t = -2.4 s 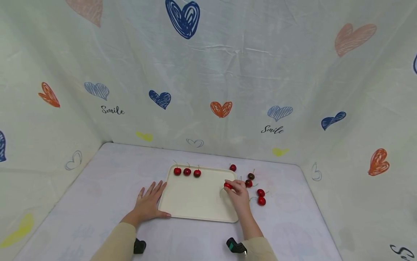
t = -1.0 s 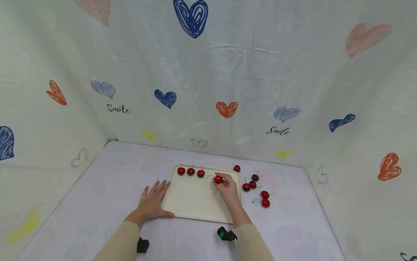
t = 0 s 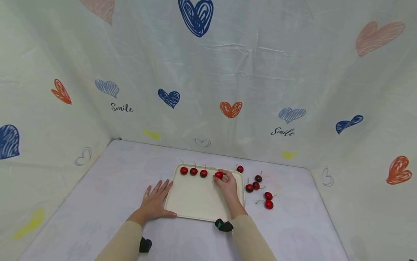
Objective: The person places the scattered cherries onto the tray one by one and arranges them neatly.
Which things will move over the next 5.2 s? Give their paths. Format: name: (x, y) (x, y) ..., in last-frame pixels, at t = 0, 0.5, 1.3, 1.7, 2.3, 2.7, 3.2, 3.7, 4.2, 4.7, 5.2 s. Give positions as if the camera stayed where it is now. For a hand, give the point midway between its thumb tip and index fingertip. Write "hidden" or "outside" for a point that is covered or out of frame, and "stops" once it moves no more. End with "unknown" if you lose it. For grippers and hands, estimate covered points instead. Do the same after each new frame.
right hand: (214, 176) (214, 176) (211, 177) (210, 176) (210, 176) (210, 175) (211, 175) (224, 177) (244, 185) (258, 198) (265, 204)

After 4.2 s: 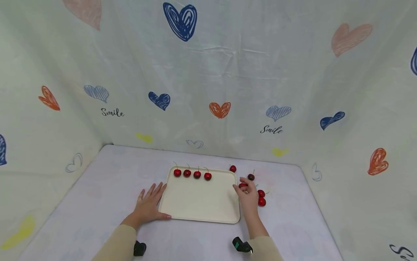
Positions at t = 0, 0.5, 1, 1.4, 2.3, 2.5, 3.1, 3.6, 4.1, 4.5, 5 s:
red cherry: (262, 202) (262, 201) (262, 201) (262, 201) (261, 200) (259, 198) (249, 195) (239, 192) (229, 186) (224, 180) (222, 176)
right hand: (236, 183) (251, 194) (258, 200) (260, 202) (259, 201) (256, 199) (246, 195) (235, 192) (224, 187) (220, 180) (218, 176)

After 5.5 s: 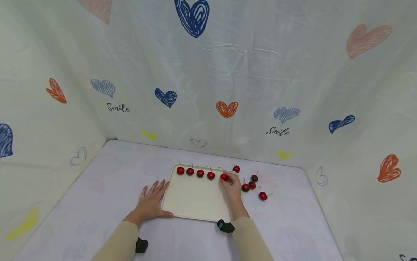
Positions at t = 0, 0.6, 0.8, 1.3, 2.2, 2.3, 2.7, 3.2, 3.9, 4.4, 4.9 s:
right hand: (220, 177) (220, 177) (219, 177) (218, 178) (218, 177) (218, 177) (218, 177) (219, 177) (223, 177) (237, 181) (253, 191)

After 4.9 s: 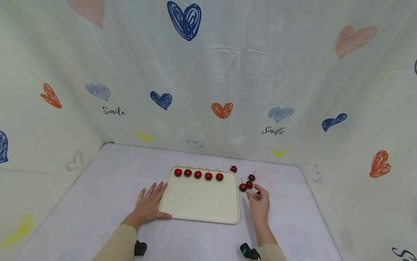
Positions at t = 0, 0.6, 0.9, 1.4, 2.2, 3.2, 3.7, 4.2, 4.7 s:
red cherry: (259, 194) (260, 195) (260, 195) (260, 195) (249, 192) (216, 191) (203, 189) (191, 187) (181, 186)
right hand: (250, 190) (260, 194) (260, 194) (259, 195) (247, 193) (212, 192) (199, 191) (189, 190) (178, 189)

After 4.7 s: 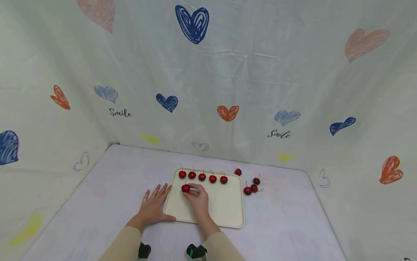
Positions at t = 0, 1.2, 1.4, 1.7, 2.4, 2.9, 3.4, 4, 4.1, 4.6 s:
right hand: (183, 191) (176, 190) (175, 190) (175, 190) (175, 190) (185, 192) (208, 192) (237, 194) (240, 194) (249, 193)

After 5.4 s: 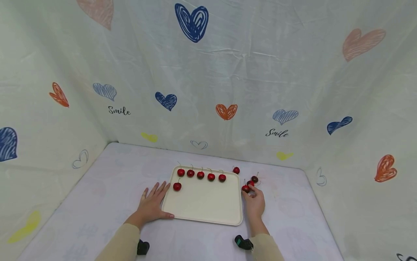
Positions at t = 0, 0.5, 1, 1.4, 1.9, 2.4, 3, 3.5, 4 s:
dark red cherry: (246, 188) (247, 187) (243, 184) (232, 184) (220, 184) (207, 186) (194, 187) (189, 188) (189, 188)
right hand: (245, 190) (246, 189) (242, 186) (230, 186) (217, 186) (203, 186) (191, 189) (186, 190) (185, 191)

